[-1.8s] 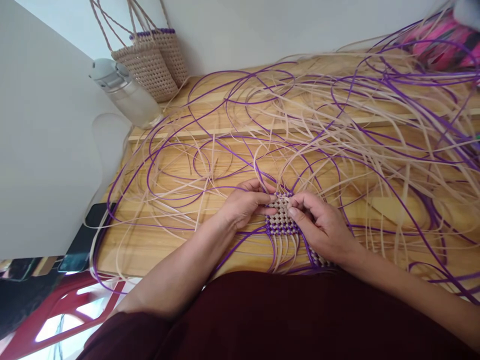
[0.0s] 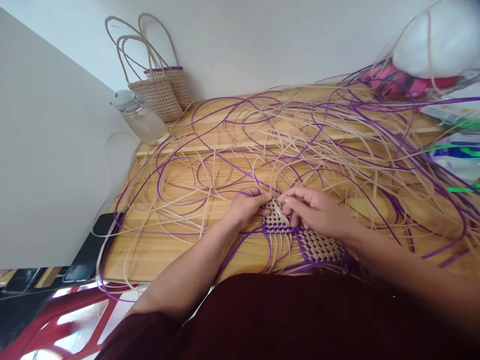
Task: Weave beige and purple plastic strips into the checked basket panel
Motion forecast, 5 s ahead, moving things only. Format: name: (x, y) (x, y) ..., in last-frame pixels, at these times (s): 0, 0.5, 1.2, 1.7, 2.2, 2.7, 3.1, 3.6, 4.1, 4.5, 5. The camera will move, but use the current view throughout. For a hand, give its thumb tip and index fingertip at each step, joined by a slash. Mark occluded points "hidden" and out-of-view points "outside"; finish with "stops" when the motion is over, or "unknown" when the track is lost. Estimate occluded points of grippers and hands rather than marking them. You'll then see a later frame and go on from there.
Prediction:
beige plastic strip: (281, 209) (266, 185) (263, 163) (259, 159) (264, 185) (265, 181) (274, 163) (268, 180) (268, 173) (268, 190) (267, 192)
left hand: (278, 195)/(270, 201) (277, 195)/(273, 198) (278, 192)/(273, 197) (277, 197)/(270, 197) (274, 203)/(269, 199) (272, 201)/(264, 191) (274, 196)/(265, 193) (274, 197)/(264, 194) (276, 198)/(268, 198) stops
right hand: (284, 200)/(280, 204) (264, 182)/(278, 187) (263, 164)/(264, 169) (259, 159)/(258, 166) (273, 191)/(263, 189) (267, 180)/(264, 182) (279, 177)/(278, 176) (273, 179)/(269, 181) (275, 171)/(269, 173) (275, 197)/(271, 206) (270, 198)/(267, 194)

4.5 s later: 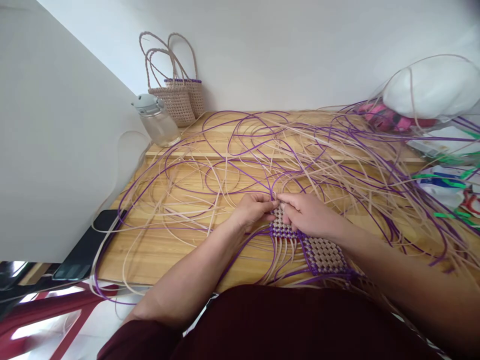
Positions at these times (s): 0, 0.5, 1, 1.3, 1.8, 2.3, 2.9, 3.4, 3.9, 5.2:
beige plastic strip: (277, 199) (277, 201) (277, 192) (277, 200) (277, 194) (281, 200) (285, 206) (295, 225) (291, 229) (280, 149)
left hand: (286, 204)/(278, 207) (284, 207)/(276, 208) (283, 206)/(277, 205) (284, 207)/(276, 206) (284, 205)/(272, 198) (289, 207)/(274, 204) (288, 202)/(278, 203) (284, 202)/(275, 205) stops
right hand: (284, 206)/(279, 215) (280, 207)/(276, 203) (286, 189)/(280, 194) (280, 205)/(285, 214) (284, 192)/(282, 197) (282, 199)/(284, 205) (286, 201)/(288, 210) (301, 227)/(301, 231) (306, 236)/(302, 242) (289, 150)/(284, 148)

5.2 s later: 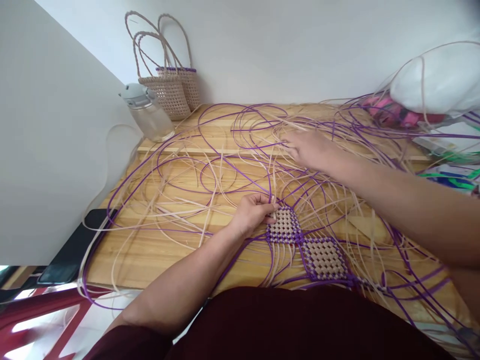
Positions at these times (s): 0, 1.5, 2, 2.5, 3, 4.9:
beige plastic strip: (279, 145) (313, 102) hidden hidden hidden hidden
purple plastic strip: hidden hidden (295, 205) (283, 206) (278, 199) (271, 196)
right hand: (289, 146)/(283, 144) (314, 114)/(321, 126) (302, 208)/(302, 210) (289, 210)/(286, 217) (277, 200)/(281, 196) (262, 177)/(257, 173)

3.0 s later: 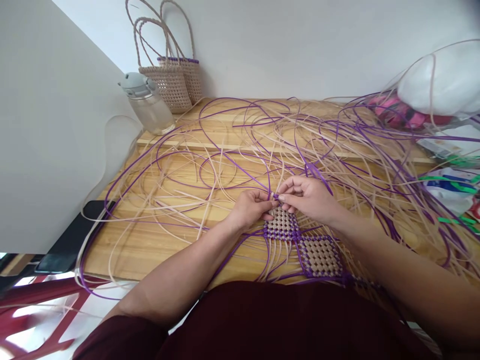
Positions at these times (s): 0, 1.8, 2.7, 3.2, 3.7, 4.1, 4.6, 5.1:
checked woven basket panel: (281, 223) (282, 225) (284, 223) (282, 230) (280, 232) (280, 233) (279, 230) (281, 235)
purple plastic strip: (277, 197) (270, 193) (253, 193) (260, 182) (262, 181) (265, 185) (262, 184) (279, 202)
left hand: (283, 204)/(275, 204) (283, 207)/(274, 209) (279, 201)/(273, 200) (282, 204)/(271, 206) (279, 208)/(271, 208) (284, 210)/(273, 211) stops
right hand: (276, 198)/(281, 194) (261, 174)/(257, 170) (258, 193)/(258, 199) (279, 212)/(278, 213) (284, 222)/(291, 235) (285, 223)/(287, 233) (283, 228)/(286, 236) (280, 222)/(286, 233)

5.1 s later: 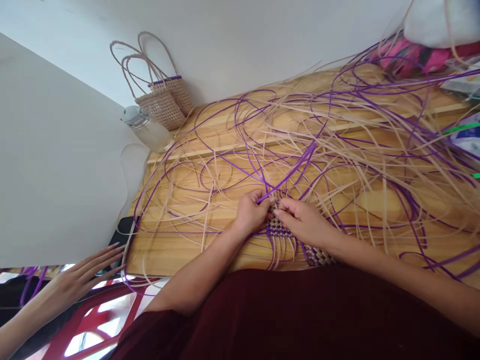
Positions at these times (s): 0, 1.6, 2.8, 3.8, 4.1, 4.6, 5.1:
checked woven basket panel: (278, 223) (275, 219) (277, 214) (271, 216) (275, 219) (277, 212) (278, 212)
purple plastic strip: (272, 192) (245, 184) (263, 184) (261, 191) (261, 190) (252, 186) (261, 190)
left hand: (275, 198)/(267, 204) (274, 204)/(266, 204) (271, 198)/(259, 198) (264, 199)/(261, 204) (268, 197)/(261, 203) (271, 199)/(261, 200) (270, 196)/(263, 197)
right hand: (275, 211)/(284, 220) (281, 142)/(288, 147) (263, 173)/(250, 164) (266, 205)/(258, 192) (260, 208)/(261, 188) (256, 186)/(246, 193) (273, 200)/(280, 204)

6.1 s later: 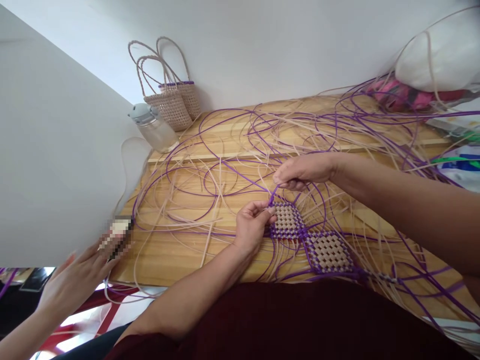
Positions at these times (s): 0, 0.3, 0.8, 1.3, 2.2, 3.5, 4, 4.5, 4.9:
checked woven basket panel: (286, 221) (285, 220) (286, 223) (285, 227) (286, 229) (284, 233) (286, 228) stops
purple plastic strip: (274, 191) (269, 196) (270, 199) (270, 202) stops
right hand: (279, 182)/(292, 184) (278, 195)/(273, 197) (278, 201)/(285, 210) (280, 206)/(284, 216) (285, 211)/(290, 219) (283, 220)/(284, 223) unknown

